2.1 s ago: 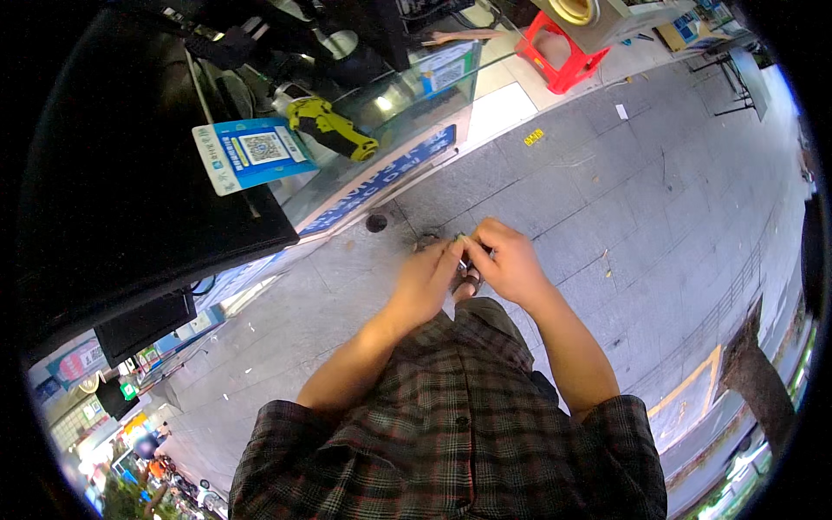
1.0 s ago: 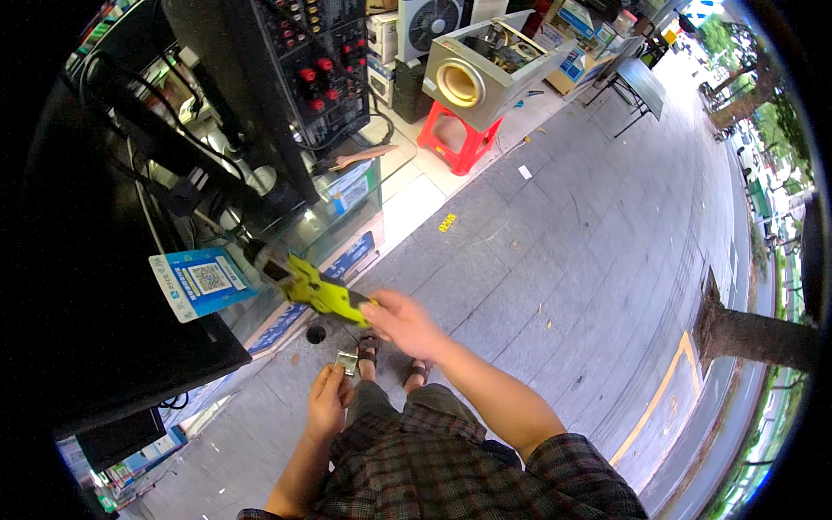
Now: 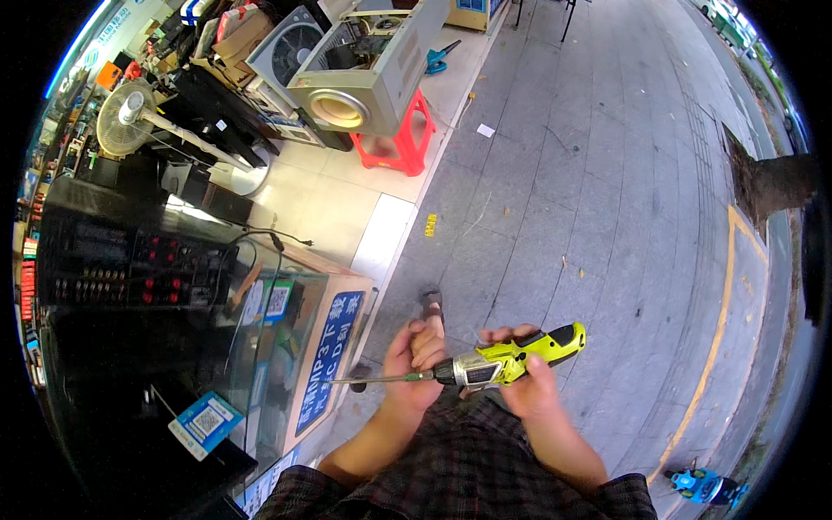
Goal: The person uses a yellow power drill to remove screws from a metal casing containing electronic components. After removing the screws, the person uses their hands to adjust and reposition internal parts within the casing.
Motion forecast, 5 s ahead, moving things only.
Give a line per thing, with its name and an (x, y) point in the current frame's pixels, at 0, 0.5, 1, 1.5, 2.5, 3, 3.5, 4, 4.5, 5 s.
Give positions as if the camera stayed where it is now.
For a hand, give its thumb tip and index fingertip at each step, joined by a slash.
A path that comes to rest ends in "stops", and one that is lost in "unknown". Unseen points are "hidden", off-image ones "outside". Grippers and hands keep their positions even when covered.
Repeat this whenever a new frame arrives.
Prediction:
yellow power drill: (507, 360) (532, 139) (529, 81) (455, 30) (405, 1) outside outside (371, 3) outside outside
small metal bracket: (372, 316) (392, 252) (429, 126) (430, 64) (400, 29) (374, 24) (363, 18) (369, 20) (364, 13) (376, 13)
left hand: (408, 323)/(413, 331) (383, 255)/(388, 264) (421, 126)/(425, 137) (423, 63)/(424, 74) (396, 30)/(406, 35) (375, 25)/(375, 29) (365, 17)/(368, 22) (373, 20)/(371, 26) (367, 17)/(369, 19) (374, 15)/(380, 17)
right hand: (536, 355)/(516, 334) (562, 141)/(547, 146) (518, 101)/(514, 98) (462, 50)/(448, 41) (417, 15)/(398, 17) (380, 8)/(378, 15) (366, 7)/(367, 15) (370, 10)/(370, 19) (367, 1)/(365, 9) (376, 6)/(376, 9)

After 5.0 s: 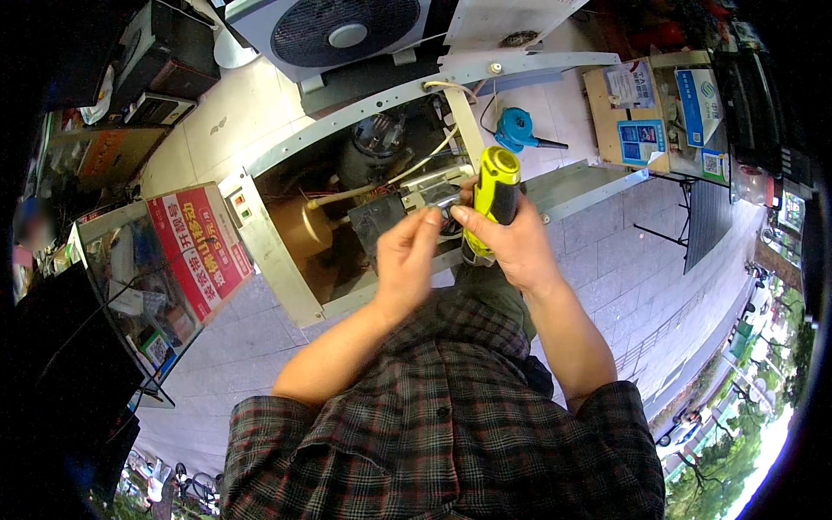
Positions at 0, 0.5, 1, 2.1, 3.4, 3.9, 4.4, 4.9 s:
yellow power drill: (490, 204) (482, 185) (514, 186) (427, 122) (401, 137) (410, 129) (411, 128) (436, 111)
small metal bracket: (446, 212) (429, 191) (466, 197) (382, 137) (367, 157) (372, 150) stops
round metal tank: (376, 140) (376, 140) (380, 137) (379, 157) (377, 166) (381, 160) (380, 156) (380, 150)
left hand: (436, 216)/(447, 215) (430, 215)/(430, 216) (374, 155)/(351, 144) (358, 169)/(350, 146) (362, 176)/(360, 160) (365, 173)/(363, 159) (363, 155)/(366, 156) (360, 149)/(361, 154)
right hand: (460, 215)/(467, 191) (453, 196)/(457, 174) (488, 192)/(491, 170) (399, 126)/(392, 116) (374, 147)/(372, 139) (384, 137)/(382, 131) (387, 134)/(385, 128) (410, 117)/(407, 112)

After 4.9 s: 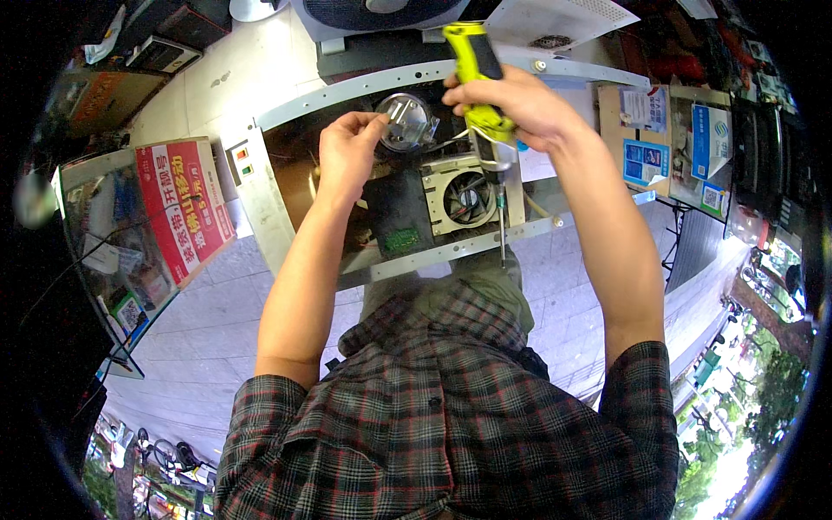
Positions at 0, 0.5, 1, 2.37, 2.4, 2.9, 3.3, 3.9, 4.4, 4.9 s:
yellow power drill: (482, 94) (555, 162) (642, 212) (677, 290) (677, 295) (677, 308) (720, 331) (709, 324) (717, 307) (707, 304)
small metal bracket: (397, 118) (395, 110) (404, 119) (355, 130) (356, 132) (364, 142) (333, 182) (361, 210) (387, 233) (388, 236)
left hand: (385, 118)/(384, 123) (381, 112)/(381, 116) (391, 120)/(386, 125) (363, 153)/(384, 152) (364, 153)/(386, 152) (362, 160)/(392, 159) (309, 180)/(331, 169) (415, 180)/(424, 195) (398, 171)/(414, 213) (397, 172)/(400, 229)
right hand: (456, 94)/(448, 88) (540, 168)/(525, 146) (694, 203)/(674, 159) (726, 327)/(733, 266) (729, 343)/(741, 281) (726, 363)/(745, 300) (758, 390)/(779, 344) (744, 400)/(772, 341) (759, 360)/(771, 310) (754, 365)/(769, 310)

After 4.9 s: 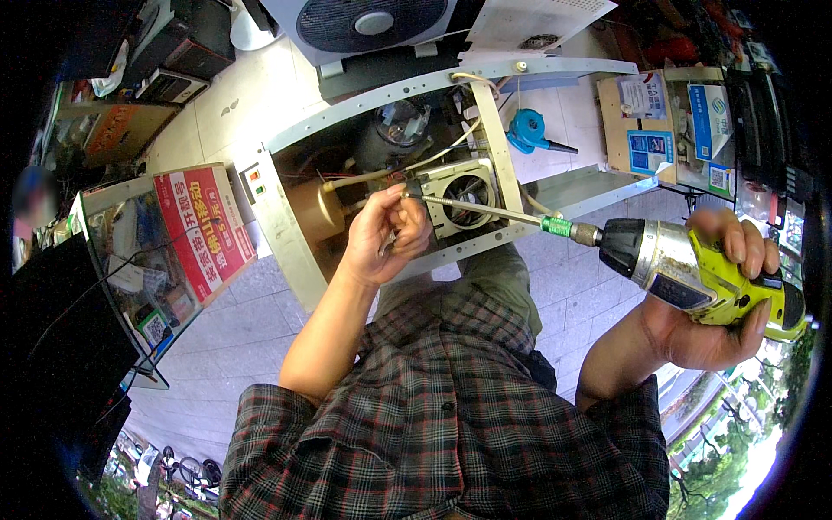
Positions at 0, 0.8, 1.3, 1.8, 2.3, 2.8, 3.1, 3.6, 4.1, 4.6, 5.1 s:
yellow power drill: (698, 273) (680, 276) (689, 244) (694, 233) (689, 226) (687, 226) (686, 222) (686, 217) (681, 211) (677, 212) (669, 211)
small metal bracket: (389, 240) (393, 241) (390, 198) (394, 182) (412, 169) (417, 168) (414, 169) (408, 165) (393, 154) (386, 134) (396, 131)
left hand: (392, 182)/(399, 233) (402, 189)/(411, 233) (374, 175)/(402, 177) (388, 170)/(400, 163) (395, 173)/(406, 156) (403, 170)/(410, 148) (397, 171)/(406, 158) (397, 166)/(403, 156) (381, 151)/(387, 141) (389, 135)/(381, 123) (389, 118)/(394, 115)
right hand: (757, 331)/(766, 269) (731, 357)/(755, 292) (750, 311)/(754, 244) (753, 269)/(751, 213) (745, 258)/(740, 203) (746, 257)/(741, 198) (744, 249)/(736, 196) (741, 238)/(731, 189) (738, 227)/(726, 180) (733, 226)/(722, 179) (731, 227)/(717, 179)

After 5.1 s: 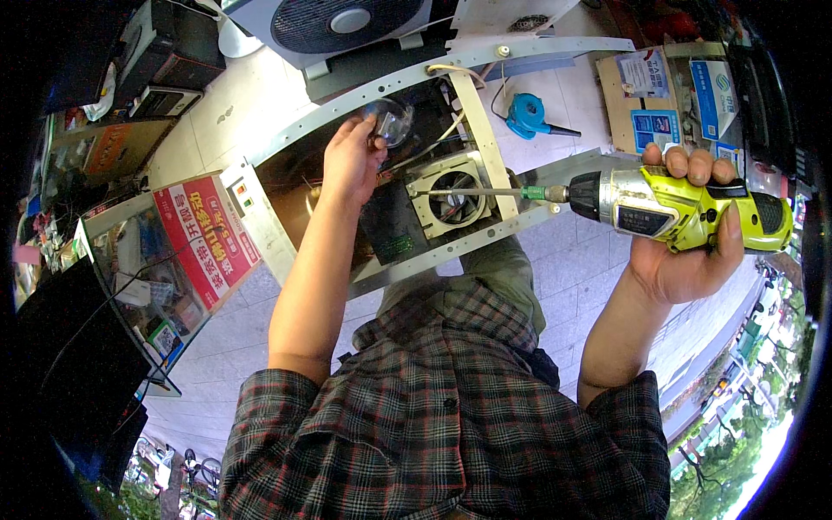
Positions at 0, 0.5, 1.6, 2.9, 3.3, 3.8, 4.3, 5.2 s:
yellow power drill: (670, 208) (685, 174) (418, 116) (412, 115) (411, 117) (409, 118) (409, 116) (422, 108)
small metal bracket: (380, 130) (368, 162) (364, 176) (359, 172) (359, 174) (359, 170) (361, 169) (358, 162)
round metal tank: (387, 126) (379, 150) (375, 162) (364, 166) (364, 168) (364, 167) (365, 166) (363, 158)
left hand: (370, 117)/(376, 114) (355, 166)/(361, 146) (351, 177)/(361, 156) (345, 170)/(348, 174) (346, 165)/(349, 176) (344, 171)/(350, 167) (348, 172)/(349, 162) (347, 162)/(348, 166)
right hand: (740, 226)/(724, 171) (750, 195)/(734, 151) (450, 79)/(433, 84) (438, 79)/(422, 85) (435, 80)/(421, 87) (434, 79)/(422, 88) (435, 79)/(422, 86) (459, 73)/(438, 76)

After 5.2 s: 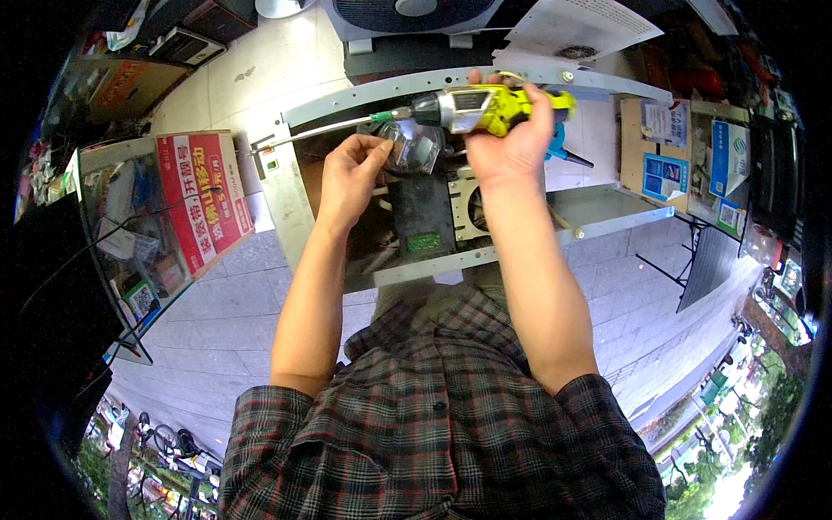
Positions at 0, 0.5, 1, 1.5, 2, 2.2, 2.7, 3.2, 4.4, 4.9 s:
yellow power drill: (487, 109) (662, 173) (645, 193) (637, 197) (627, 232) (625, 235) (616, 237) (605, 245) (604, 220) (601, 221)
small metal bracket: (402, 147) (402, 144) (407, 147) (408, 148) (419, 155) (417, 155) (418, 156) (420, 153) (413, 153) (412, 151)
left hand: (390, 145)/(388, 149) (391, 142)/(391, 149) (398, 141)/(395, 149) (401, 142)/(398, 150) (407, 150)/(403, 158) (405, 151)/(402, 160) (405, 152)/(400, 160) (407, 145)/(403, 153) (399, 146)/(397, 153) (400, 143)/(397, 150)
right hand: (533, 86)/(511, 82) (745, 223)/(727, 136) (723, 250)/(710, 152) (707, 248)/(691, 153) (637, 259)/(662, 199) (641, 266)/(666, 209) (622, 278)/(648, 225) (586, 285)/(625, 236) (597, 240)/(617, 190) (574, 249)/(615, 203)

